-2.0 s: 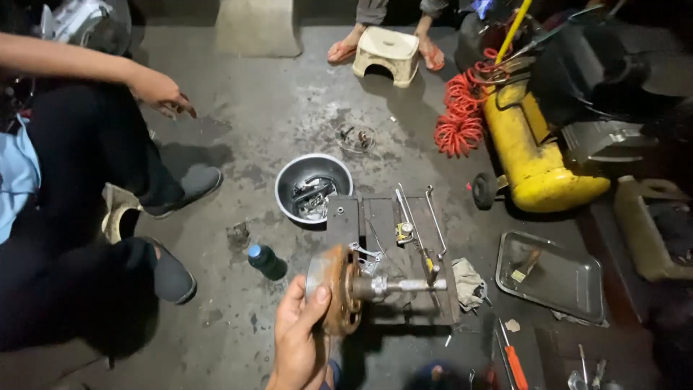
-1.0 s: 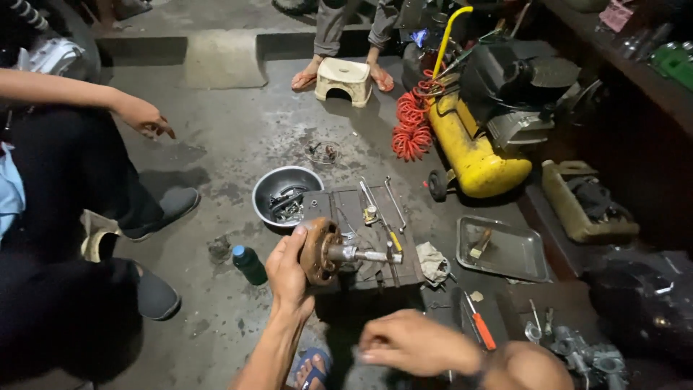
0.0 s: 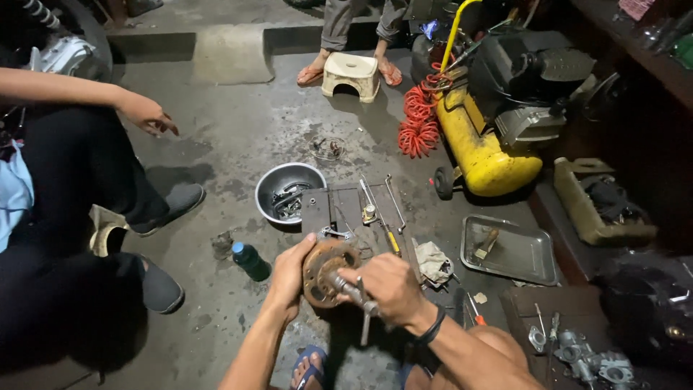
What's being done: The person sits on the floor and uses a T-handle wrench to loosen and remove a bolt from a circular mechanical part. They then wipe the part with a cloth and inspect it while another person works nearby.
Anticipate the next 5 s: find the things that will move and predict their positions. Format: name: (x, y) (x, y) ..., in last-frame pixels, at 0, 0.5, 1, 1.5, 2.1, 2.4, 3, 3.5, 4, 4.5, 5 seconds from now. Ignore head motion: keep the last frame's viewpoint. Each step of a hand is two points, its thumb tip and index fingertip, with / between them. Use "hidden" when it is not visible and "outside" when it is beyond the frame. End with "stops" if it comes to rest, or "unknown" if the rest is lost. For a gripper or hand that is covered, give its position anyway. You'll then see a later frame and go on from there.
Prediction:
rusty round metal flywheel: (329, 273) (328, 261) (298, 237) (326, 229) (360, 229) (336, 232) (250, 254) (271, 251) (294, 242) (310, 244) (312, 246)
metal T-handle wrench: (357, 296) (362, 301) (332, 252) (361, 261) (391, 269) (374, 264) (294, 256) (315, 243) (331, 237) hidden hidden
left hand: (313, 235)/(327, 246) (302, 234)/(310, 252) (282, 218)/(286, 215) (303, 206)/(307, 220) (345, 202)/(343, 227) (311, 208)/(316, 231) (215, 236)/(228, 257) (252, 230)/(255, 253) (285, 224)/(285, 242) (304, 226)/(305, 243) (305, 226)/(304, 246)
right hand: (339, 294)/(340, 275) (354, 291)/(358, 280) (419, 237)/(420, 228) (576, 249)/(565, 248) (590, 269)/(584, 270) (523, 254)/(522, 251) (395, 242)/(392, 232) (376, 250)/(372, 239) (350, 253)/(349, 235) (333, 245)/(333, 236) (329, 240)/(337, 243)

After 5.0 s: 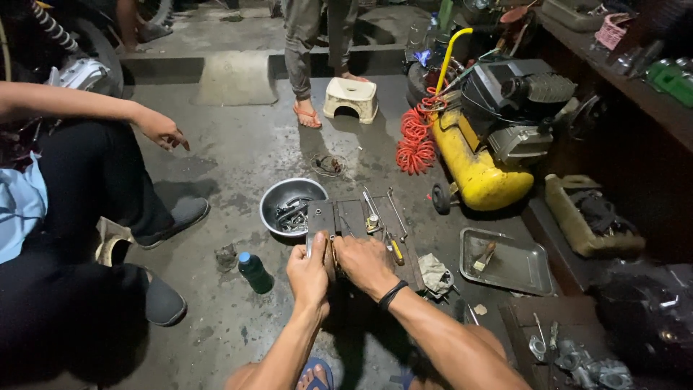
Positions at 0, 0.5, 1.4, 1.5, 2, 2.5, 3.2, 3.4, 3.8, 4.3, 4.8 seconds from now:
rusty round metal flywheel: (323, 255) (334, 255) (327, 254) (326, 254) (321, 254) (321, 254) (323, 251) (323, 251) (325, 250) (339, 215) (384, 135)
metal T-handle wrench: hidden hidden (352, 258) (352, 259) (359, 255) (357, 255) (357, 255) (358, 254) (360, 250) (349, 195) hidden
left hand: (316, 235)/(315, 254) (326, 236)/(321, 255) (318, 239)/(315, 256) (313, 238)/(312, 257) (296, 239)/(300, 261) (298, 239)/(303, 263) (294, 237)/(302, 261) (294, 237)/(303, 261) (294, 238)/(303, 260) (301, 211)/(306, 212) (338, 233)/(331, 224)
right hand: (338, 249)/(345, 252) (346, 256)/(350, 255) (354, 267)/(353, 236) (358, 259)/(361, 221) (364, 256)/(363, 238) (367, 256)/(365, 239) (371, 254)/(368, 242) (370, 254)/(368, 243) (370, 252)/(369, 241) (387, 234)/(396, 204) (391, 240)/(393, 217)

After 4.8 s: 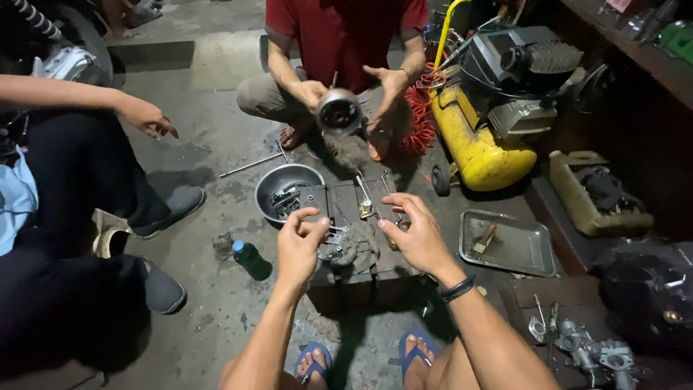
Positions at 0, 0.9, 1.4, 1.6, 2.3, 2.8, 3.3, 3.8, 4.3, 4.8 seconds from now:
left hand: (326, 220)/(320, 212) (334, 228)/(330, 223) (334, 228)/(331, 225) (334, 227)/(331, 225) (334, 229)/(331, 226) (334, 230)/(331, 227) (348, 248)/(345, 250) (318, 240)/(307, 251) (322, 254)/(322, 241) (323, 254)/(323, 251)
right hand: (381, 226)/(384, 203) (383, 229)/(385, 208) (386, 228)/(387, 208) (386, 227)/(388, 208) (388, 226)/(390, 207) (389, 225)/(391, 207) (385, 230)/(384, 211) (387, 223)/(387, 207) (362, 246)/(358, 231) (358, 229)/(360, 225)

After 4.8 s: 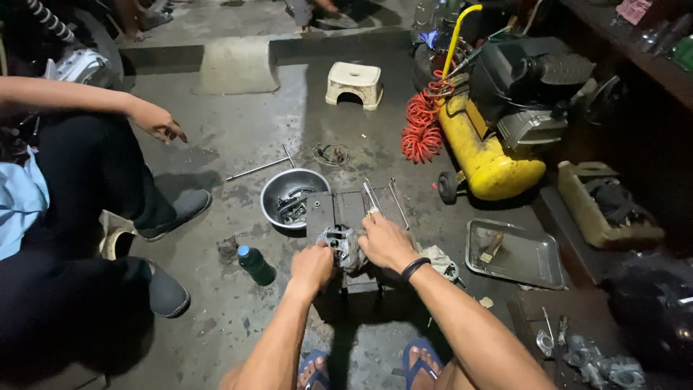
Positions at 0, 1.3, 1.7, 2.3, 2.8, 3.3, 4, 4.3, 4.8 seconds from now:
round silver metal plate: (337, 246) (373, 199) (363, 209) (355, 209) (353, 210) stops
dirty gray rag: (356, 251) (388, 251) (388, 251) (385, 224) stops
left hand: (328, 262)/(328, 258) (338, 223)/(328, 201) (324, 212)/(337, 212) (320, 209)/(337, 214) (316, 206)/(333, 214) (318, 207)/(334, 214) stops
right hand: (364, 237)/(366, 233) (387, 214)/(385, 210) (389, 216)/(385, 221) (375, 230)/(380, 214) (371, 228)/(380, 219) (373, 224)/(382, 216) stops

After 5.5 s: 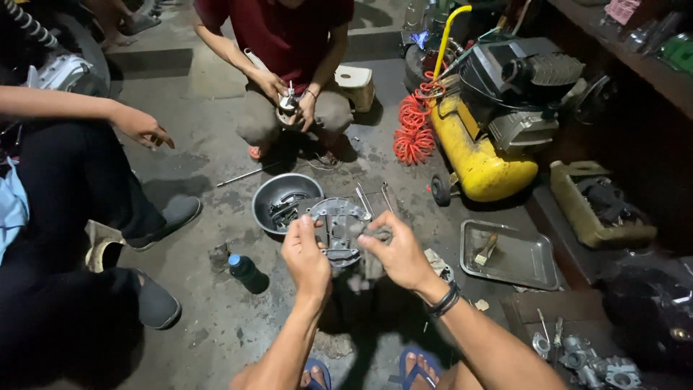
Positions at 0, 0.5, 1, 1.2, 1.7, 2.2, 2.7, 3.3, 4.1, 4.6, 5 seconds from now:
rusty round metal flywheel: (289, 110) (289, 110) (289, 110) (289, 110) (289, 110) (289, 110) (289, 110) (291, 175) (166, 147) (273, 218) (269, 223)
metal T-handle wrench: (290, 92) (290, 92) (290, 92) (290, 92) (290, 92) (290, 92) (290, 92) (326, 166) (333, 146) (376, 180) (360, 204)
round silver metal plate: (337, 230) (342, 226) (359, 246) (365, 257) (362, 231) (337, 248) (321, 261) (317, 263) (307, 263) (299, 263) (299, 263)
dirty gray rag: (374, 244) (378, 238) (400, 220) (388, 228) (406, 218) (389, 249) (375, 273) stops
left hand: (302, 217)/(321, 224) (308, 211)/(324, 220) (341, 223)/(350, 232) (354, 231)/(361, 239) (338, 229)/(349, 226) (328, 243)/(323, 245) (318, 254)/(313, 263) (304, 257)/(292, 260) (354, 244)/(274, 190) (350, 284)/(332, 212) (346, 274)/(295, 204)
right hand: (362, 238)/(370, 228) (362, 234)/(373, 225) (388, 217)/(392, 205) (378, 233)/(379, 221) (401, 213)/(407, 207) (399, 216)/(404, 219) (358, 237)/(361, 224) (329, 190)/(339, 179) (339, 186)/(342, 174) (365, 217)/(363, 207) (402, 230)/(409, 207)

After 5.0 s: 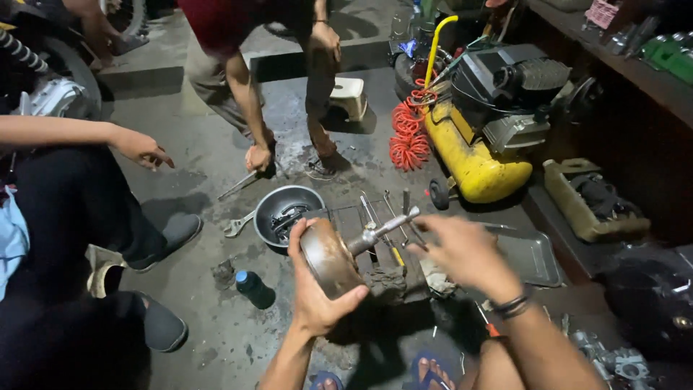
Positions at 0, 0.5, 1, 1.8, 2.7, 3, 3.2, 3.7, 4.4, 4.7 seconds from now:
rusty round metal flywheel: (330, 258) hidden hidden hidden (373, 324) (323, 290) (273, 274) (194, 300) (289, 341) (301, 352)
metal T-handle wrench: (390, 225) hidden hidden hidden hidden (354, 248) (281, 221) (202, 241) (272, 285) (364, 344)
dirty gray rag: (387, 284) (387, 284) (387, 284) (387, 284) (387, 284) (387, 284) (387, 284) (380, 283) (353, 253) (444, 245)
left hand: (363, 287)/(307, 222) (385, 322)/(366, 262) (388, 320)/(367, 258) (386, 300)/(344, 238) (368, 255)/(335, 224) (291, 240)/(309, 233) (233, 246)/(260, 237) (170, 277)/(200, 273) (345, 274)/(298, 231) (345, 277)/(302, 229)
right hand: (411, 239)/(414, 216) (379, 282)/(372, 262) (384, 270)/(384, 271) (377, 257)/(374, 257) (371, 234)/(377, 235) (396, 235)/(399, 217) (390, 278)/(390, 265) (388, 285)/(389, 273) (345, 266)/(349, 237) (422, 236)/(426, 204)

